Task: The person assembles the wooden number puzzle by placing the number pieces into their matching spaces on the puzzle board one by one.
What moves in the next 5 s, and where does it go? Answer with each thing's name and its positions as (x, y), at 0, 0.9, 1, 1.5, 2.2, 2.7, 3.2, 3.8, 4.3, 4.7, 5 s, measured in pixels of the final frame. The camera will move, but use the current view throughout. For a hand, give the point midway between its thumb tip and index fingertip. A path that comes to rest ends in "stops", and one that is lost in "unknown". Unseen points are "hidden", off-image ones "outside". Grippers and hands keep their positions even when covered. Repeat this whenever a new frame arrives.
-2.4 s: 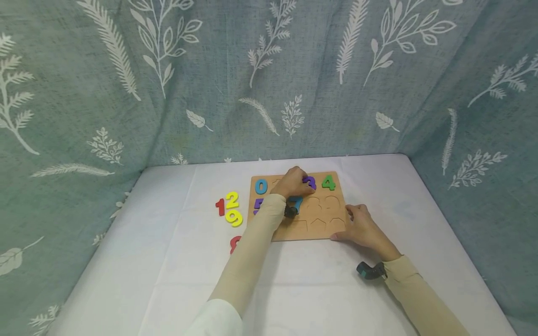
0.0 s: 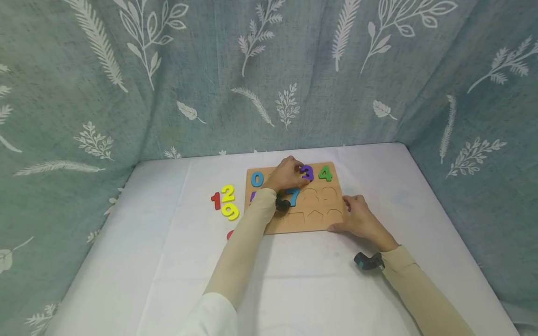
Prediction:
left hand: (297, 174) (297, 176) (296, 176) (293, 172) (297, 173) (298, 173) (297, 171) (296, 169) (261, 151) (218, 158) (201, 170)

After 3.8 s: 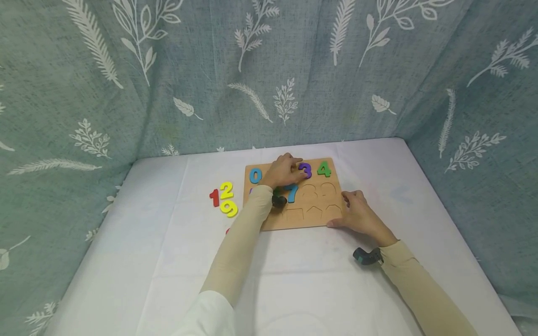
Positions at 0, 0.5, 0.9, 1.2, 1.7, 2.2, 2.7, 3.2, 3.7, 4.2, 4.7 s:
red number 8 piece: (227, 231) (227, 231) (227, 231) (227, 231) (227, 231) (227, 231) (228, 239) (229, 231) (245, 211) (268, 191) (292, 184)
left hand: (294, 166) (259, 147) (216, 155) (198, 168) (205, 207) (217, 237) (221, 240) (221, 232) (237, 213) (258, 193) (282, 184)

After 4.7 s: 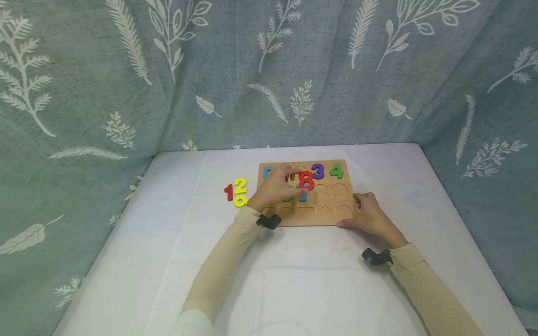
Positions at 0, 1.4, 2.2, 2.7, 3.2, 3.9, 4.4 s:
red number 8 piece: (306, 181) (322, 191) stops
left hand: (295, 182) (311, 192) (308, 186) (262, 164) (220, 179) (229, 205) (231, 207)

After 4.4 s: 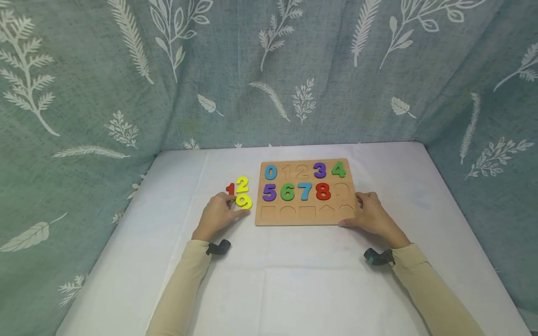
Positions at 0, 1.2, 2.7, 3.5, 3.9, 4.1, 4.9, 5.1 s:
yellow number 9 piece: (244, 202) (257, 189) (328, 173) (342, 186) (343, 190) stops
left hand: (233, 206) (245, 191) (317, 178) (330, 187) (331, 193) (331, 194) (292, 171) (270, 168)

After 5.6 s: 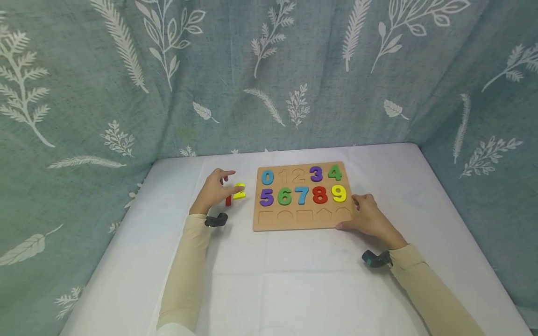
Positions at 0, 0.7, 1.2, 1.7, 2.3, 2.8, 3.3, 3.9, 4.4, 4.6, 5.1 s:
yellow number 2 piece: (240, 190) (240, 190) (239, 189) (239, 189) (255, 172) (280, 170) (293, 171) (298, 174) stops
left hand: (230, 180) (227, 191) (230, 190) (228, 190) (245, 175) (268, 172) (282, 173) (288, 177) (288, 176) (288, 177) (270, 168)

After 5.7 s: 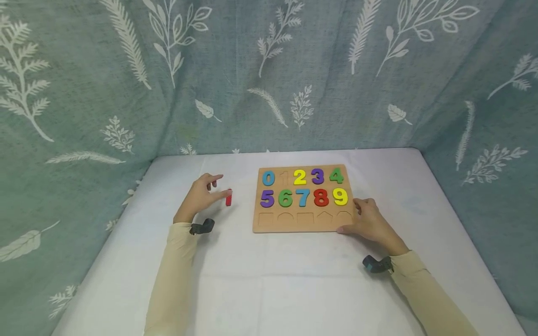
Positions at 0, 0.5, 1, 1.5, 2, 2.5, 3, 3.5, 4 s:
red number 1 piece: (229, 198) (229, 198) (228, 196) (237, 189) (253, 177) (271, 171) (280, 174) (283, 177) (284, 177)
left hand: (218, 184) (216, 197) (220, 197) (230, 191) (246, 178) (263, 173) (272, 176) stops

